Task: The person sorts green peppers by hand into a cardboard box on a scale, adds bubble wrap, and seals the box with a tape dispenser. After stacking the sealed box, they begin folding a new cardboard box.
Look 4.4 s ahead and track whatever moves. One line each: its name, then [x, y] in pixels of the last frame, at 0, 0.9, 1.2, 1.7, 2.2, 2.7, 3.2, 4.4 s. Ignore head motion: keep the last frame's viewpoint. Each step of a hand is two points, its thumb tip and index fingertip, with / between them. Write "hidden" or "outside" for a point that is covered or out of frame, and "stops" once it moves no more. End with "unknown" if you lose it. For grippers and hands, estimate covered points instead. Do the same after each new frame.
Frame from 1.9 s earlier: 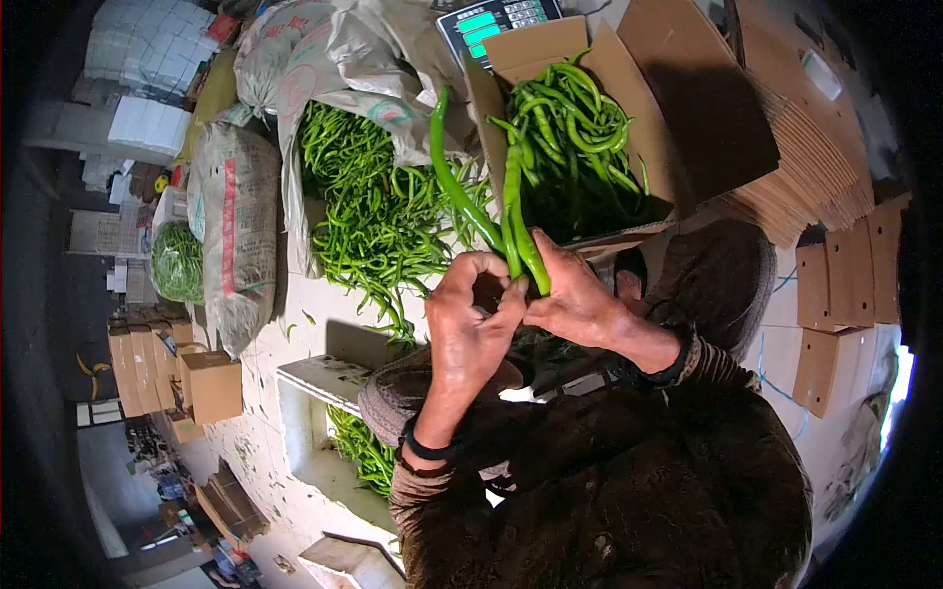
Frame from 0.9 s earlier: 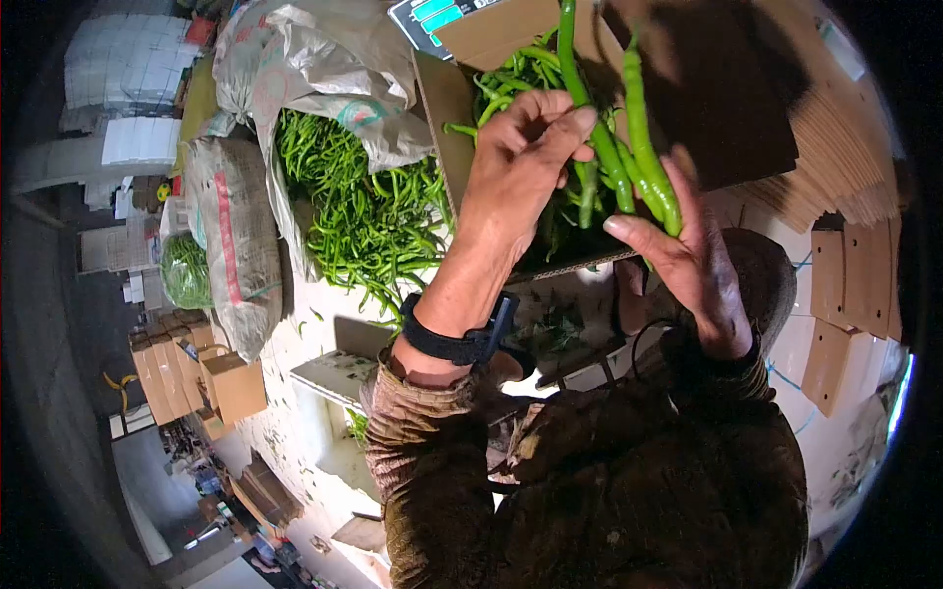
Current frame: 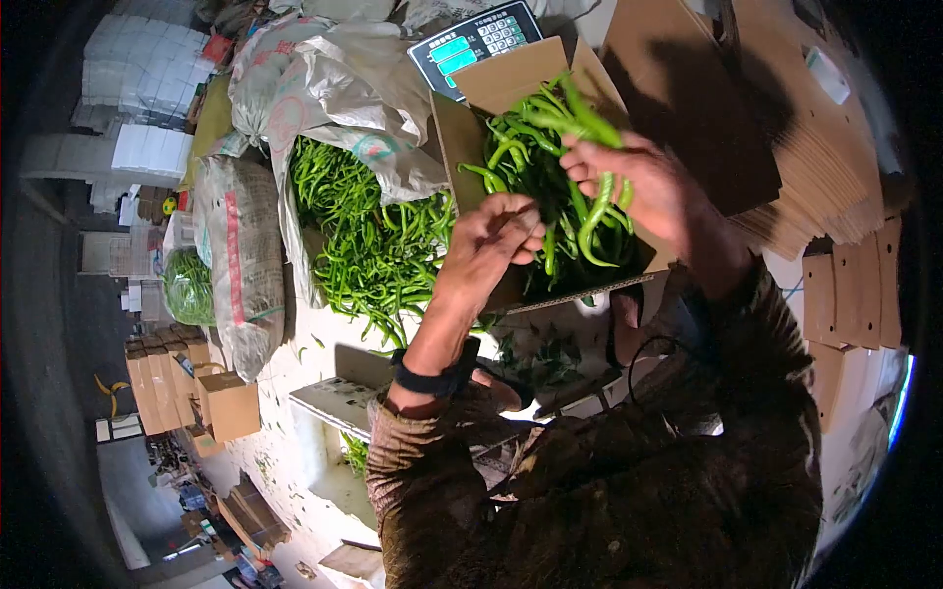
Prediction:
cardboard packing box: [553, 188] [553, 188] [553, 188] [553, 188] [553, 188] [553, 188] [553, 188] [579, 195]
bunch of green peppers: [592, 155] [558, 151] [558, 151] [558, 151] [558, 151] hidden hidden hidden
left hand: [534, 212]/[535, 214] [481, 275]/[480, 259] [470, 278]/[465, 260] [450, 279]/[447, 262] [428, 280]/[429, 265] [377, 272]/[382, 264] [421, 289]/[423, 279] [477, 238]/[479, 224]
right hand: [601, 149]/[577, 141] [553, 125]/[567, 123] [565, 121]/[569, 103] [512, 198]/[505, 171] [468, 365]/[448, 344] [619, 181]/[617, 155] [632, 193]/[631, 181] [658, 197]/[655, 186]

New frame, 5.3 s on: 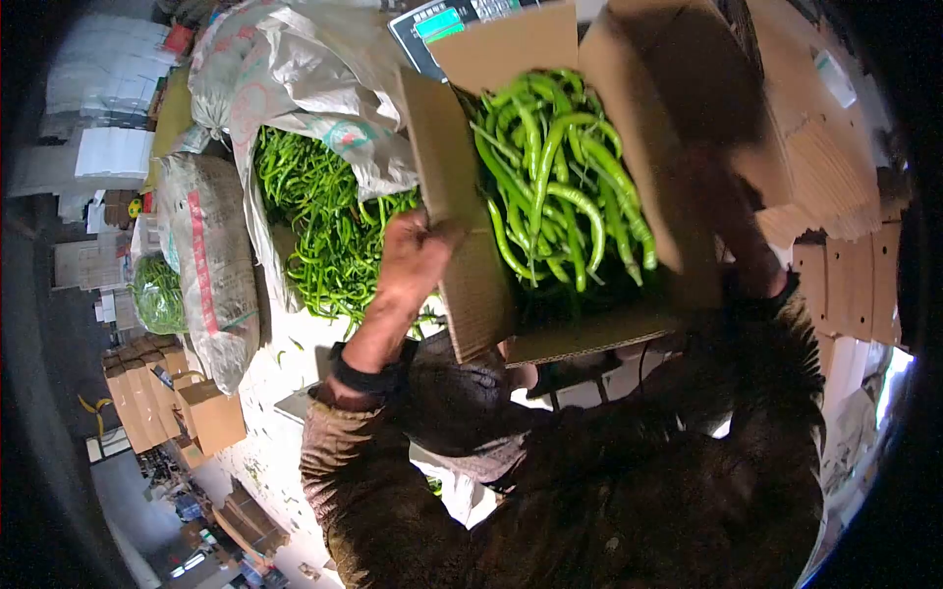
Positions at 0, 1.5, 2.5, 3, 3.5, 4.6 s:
slender green pepper: hidden hidden [688, 278] [640, 241] hidden hidden
left hand: [464, 228]/[461, 219] [628, 300]/[626, 293] [663, 260]/[680, 255] [616, 230]/[613, 223] [565, 169]/[551, 164] [594, 250]/[604, 238]
right hand: [670, 177]/[677, 159] [659, 186]/[664, 196] [688, 196]/[681, 202] [676, 248]/[674, 236] [613, 188]/[606, 184] [648, 189]/[634, 174]

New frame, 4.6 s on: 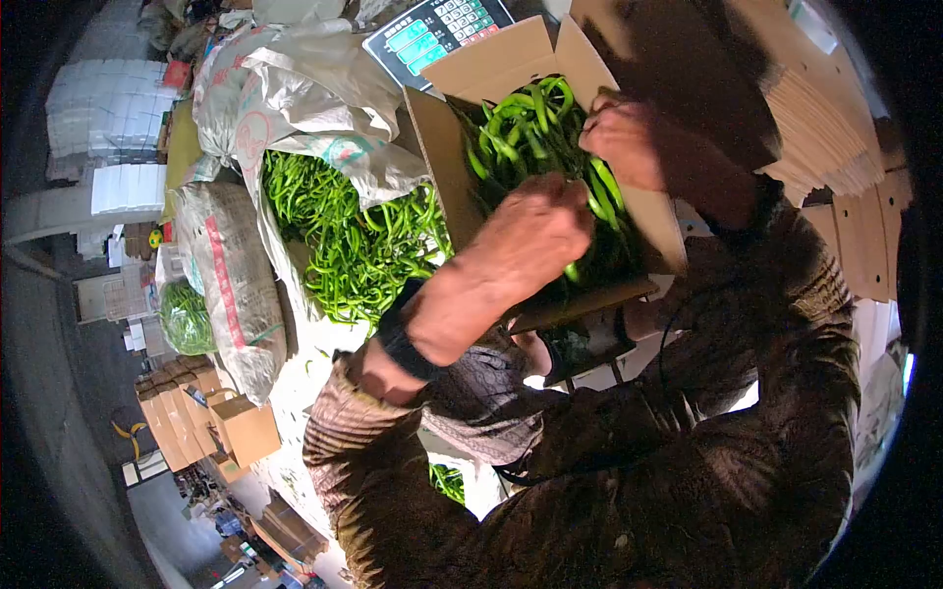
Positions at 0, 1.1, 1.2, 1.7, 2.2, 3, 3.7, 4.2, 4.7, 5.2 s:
long curved green pepper: hidden [551, 152] [551, 152] [544, 164] [457, 166] [436, 197] hidden hidden hidden hidden
left hand: [557, 229]/[567, 217] [495, 179]/[496, 160] [504, 189]/[497, 170] [548, 168]/[534, 163] [437, 94]/[450, 94] [441, 124]/[448, 128] [543, 166]/[505, 137] [554, 156]/[522, 136] [493, 115]/[482, 116] [500, 117]/[498, 112]
right hand: [612, 164]/[596, 151] [606, 222]/[596, 215] [605, 224]/[595, 218] [592, 223]/[571, 202] [605, 230]/[594, 211] [604, 214]/[578, 195] [606, 189]/[601, 171] [595, 221]/[584, 198] [611, 222]/[586, 182] [629, 216]/[607, 178]

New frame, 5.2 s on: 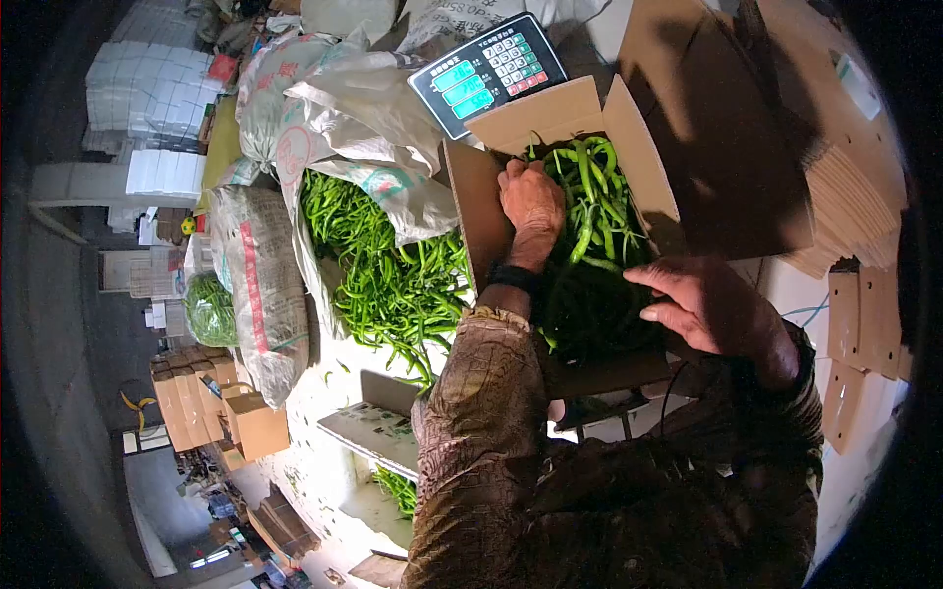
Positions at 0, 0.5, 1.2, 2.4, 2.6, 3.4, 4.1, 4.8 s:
bubble wrap sheet: hidden hidden hidden [720, 469] [720, 469] [724, 477] [752, 470] [877, 409]
left hand: [541, 177]/[540, 171] [577, 146]/[557, 139] [600, 220]/[592, 186] [645, 350]/[648, 330] [640, 364]/[642, 343] [646, 402]/[650, 382] [718, 476]/[737, 452] [897, 340]/[897, 306]
right hand: [652, 315]/[637, 274] [673, 254]/[671, 237] [676, 262]/[673, 254] [714, 492]/[728, 500] [713, 491]/[733, 494] [710, 471]/[718, 468] [787, 435]/[789, 431] [792, 409]/[835, 394]

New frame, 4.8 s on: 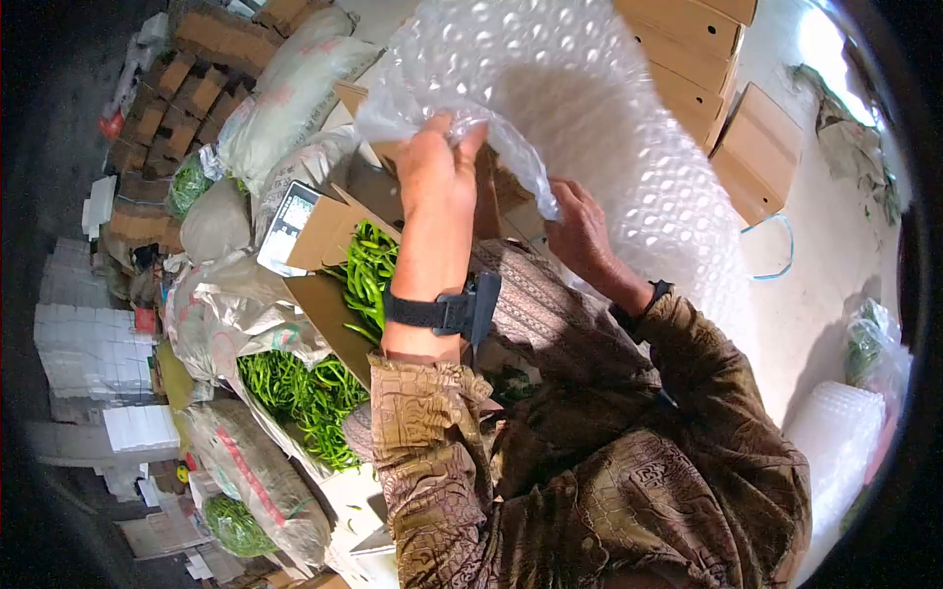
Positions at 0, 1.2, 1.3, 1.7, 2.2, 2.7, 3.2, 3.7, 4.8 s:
bubble wrap sheet: [575, 125] [299, 281] [284, 299] [293, 360] [293, 327] [327, 223] [376, 234] [368, 265] [379, 280]
left hand: [435, 110]/[428, 104] [214, 214]/[203, 198] [211, 207]/[198, 193] [365, 293]/[336, 282] [315, 327]/[286, 310] [311, 304]/[319, 303] [361, 311]/[367, 305] [344, 265]/[327, 282] [370, 279]/[336, 277]
right hand: [537, 224]/[550, 175] [423, 283]/[393, 204] [324, 271]/[329, 240] [339, 269]/[349, 271] [335, 311]/[346, 306] [325, 225]/[323, 222] [375, 185]/[368, 178] [353, 238]/[341, 234] [401, 255]/[397, 256]

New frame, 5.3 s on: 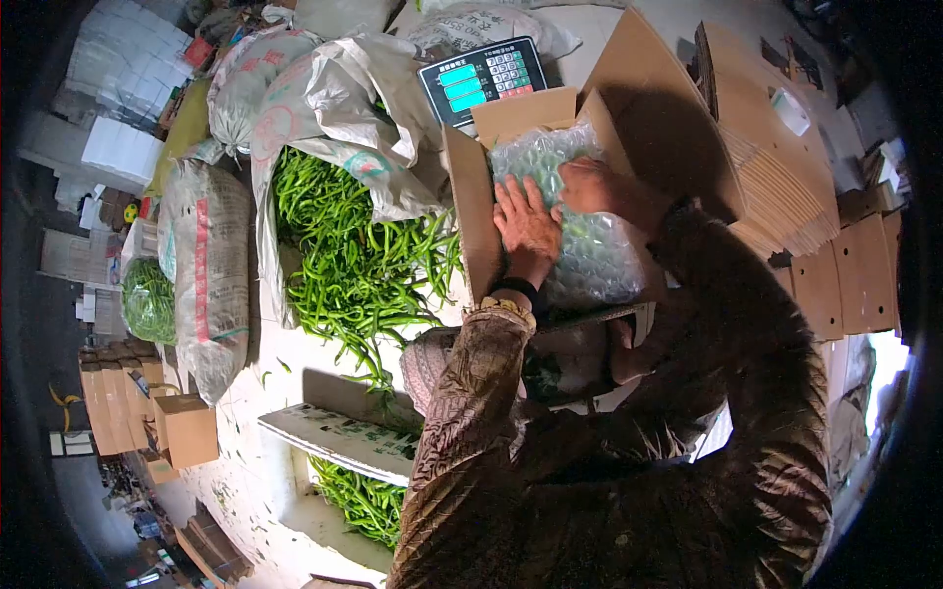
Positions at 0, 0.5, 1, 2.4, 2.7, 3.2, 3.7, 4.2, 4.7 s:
cardboard packing box: [553, 214] [553, 214] [555, 225] [549, 233] [549, 229] [556, 220] [561, 227] stops
bubble wrap sheet: [567, 214] [551, 223] [552, 214] [552, 214] [552, 214] [552, 214] hidden hidden hidden
yellow and black tape dispenser: hidden hidden hidden hidden hidden hidden hidden [699, 340] [673, 387]
left hand: [553, 208]/[526, 176] [517, 194]/[519, 181] [548, 155]/[537, 132] [537, 224]/[552, 181] [551, 249]/[554, 182] [527, 160]/[497, 126] [564, 152]/[537, 117] [558, 146]/[546, 134] [564, 155]/[547, 130]
right hand: [555, 201]/[568, 190] [533, 233]/[552, 174] [542, 242]/[546, 183] [608, 214]/[609, 201] [600, 207]/[607, 221] [577, 237]/[588, 231] [581, 238]/[593, 235] [689, 282]/[694, 285] [665, 401]/[681, 385]

